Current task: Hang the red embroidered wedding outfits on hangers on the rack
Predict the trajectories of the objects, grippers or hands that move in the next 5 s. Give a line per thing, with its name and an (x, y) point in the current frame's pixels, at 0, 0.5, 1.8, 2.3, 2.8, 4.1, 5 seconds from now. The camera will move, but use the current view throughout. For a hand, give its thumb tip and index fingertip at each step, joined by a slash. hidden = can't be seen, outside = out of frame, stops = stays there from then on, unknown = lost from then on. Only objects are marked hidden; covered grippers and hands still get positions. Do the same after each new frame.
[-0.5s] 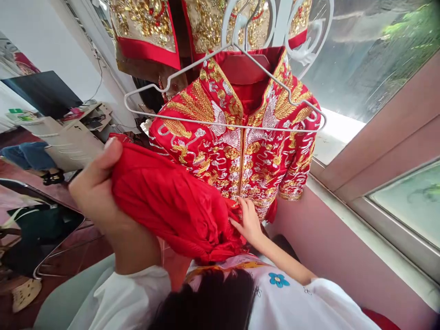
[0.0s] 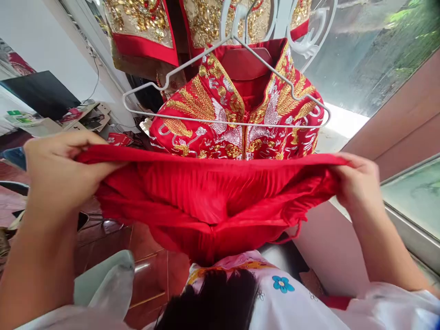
red pleated embroidered skirt: (214, 204) (229, 201) (223, 186) (214, 173) (232, 186) (242, 175) (247, 180)
right hand: (313, 169)/(309, 162) (326, 152)/(316, 147) (310, 100)/(297, 94) (318, 95)/(308, 85) (310, 101)/(298, 92) outside/(354, 1) unknown

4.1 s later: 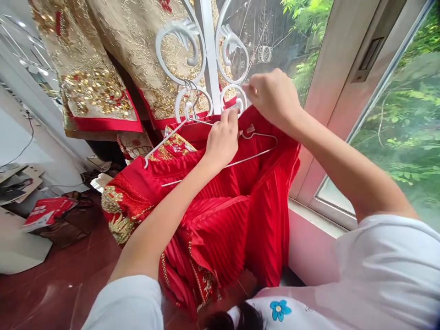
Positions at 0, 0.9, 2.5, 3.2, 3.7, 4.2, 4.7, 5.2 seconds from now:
red pleated embroidered skirt: (217, 215) (223, 218) (200, 231) (207, 230) (204, 227) (194, 229) (202, 220) (202, 224)
left hand: (237, 128)/(242, 115) (230, 131)/(241, 129) unknown

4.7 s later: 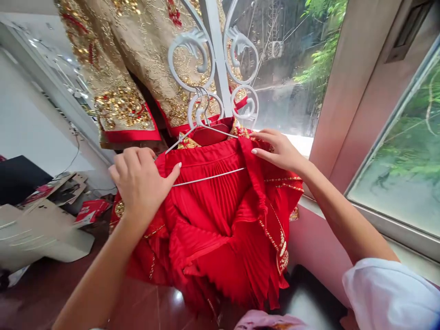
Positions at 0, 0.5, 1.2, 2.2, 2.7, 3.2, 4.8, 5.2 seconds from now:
red pleated embroidered skirt: (217, 225) (217, 228) (219, 220) (216, 207) (214, 208) (217, 206) (215, 213) (212, 207)
left hand: (177, 167)/(156, 158) (144, 159)/(143, 171) (185, 247)/(176, 249) (220, 240)/(222, 253) (249, 252)/(253, 244) (245, 256)/(250, 250) unknown
right hand: (253, 151)/(249, 139) (241, 149)/(233, 138) (262, 210)/(272, 205) (247, 225)/(253, 224) (249, 229)/(246, 230) (242, 223)/(241, 229) (226, 225)/(229, 234) (231, 225)/(232, 237)

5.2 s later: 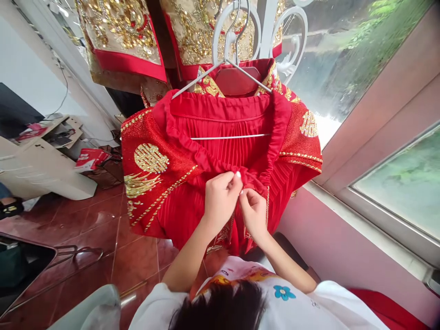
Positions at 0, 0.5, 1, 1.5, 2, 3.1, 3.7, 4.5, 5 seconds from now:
left hand: (237, 175)/(234, 193) (237, 206)/(236, 200) (234, 204)/(237, 207) (240, 182)/(241, 194) (247, 216)/(250, 222) (235, 208)/(242, 200) (233, 208)/(236, 209) (215, 216)/(223, 206) (232, 222)/(233, 225)
right hand: (240, 191)/(239, 202) (239, 194)/(245, 208) (236, 189)/(239, 203) (245, 188)/(247, 194) (237, 202)/(238, 204) (244, 211)/(241, 211) (238, 213)/(239, 207) (236, 210)/(240, 216) (242, 210)/(244, 218)

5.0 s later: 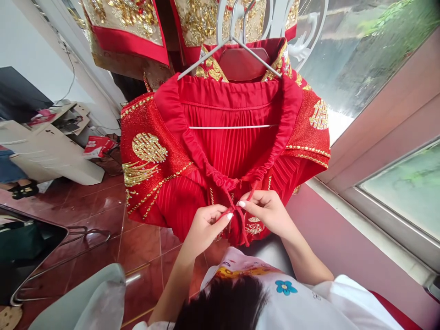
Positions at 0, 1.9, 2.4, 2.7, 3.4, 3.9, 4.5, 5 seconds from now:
red pleated embroidered skirt: (227, 170) (225, 174) (228, 178) (234, 176) (237, 175) (238, 170) (238, 174) (234, 175)
left hand: (230, 214)/(231, 217) (161, 141)/(155, 138) (238, 136)/(239, 144) (224, 84)/(211, 78) (233, 53)/(228, 66) (238, 79)/(239, 88) (246, 90)/(246, 90) (235, 93)/(232, 96)
right hand: (241, 202)/(243, 210) (269, 130)/(259, 124) (273, 122)/(265, 129) (298, 87)/(318, 104) (253, 57)/(254, 83) (248, 76)/(237, 76) (255, 79)/(247, 89) (260, 86)/(255, 89)

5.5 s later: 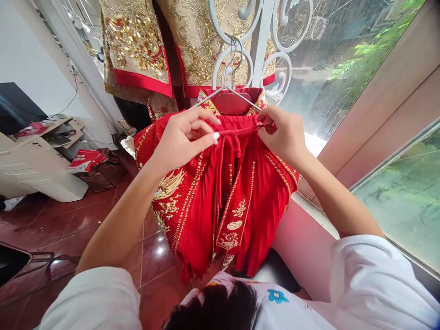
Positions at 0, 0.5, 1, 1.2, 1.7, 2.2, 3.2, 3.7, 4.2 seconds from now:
left hand: (216, 137)/(216, 128) (220, 131)/(221, 123) (237, 131)/(229, 142) (233, 132)/(229, 141) (231, 157)/(232, 140) (234, 142)/(239, 135) (227, 168)/(226, 165) (228, 173)/(227, 176) (220, 140)/(220, 143)
right hand: (265, 131)/(256, 122) (265, 122)/(258, 115) (238, 136)/(242, 142) (244, 147)/(250, 157) (240, 160)/(243, 167) (236, 157)/(236, 161) (230, 160)/(234, 169) (233, 159)/(235, 169) (264, 132)/(257, 135)

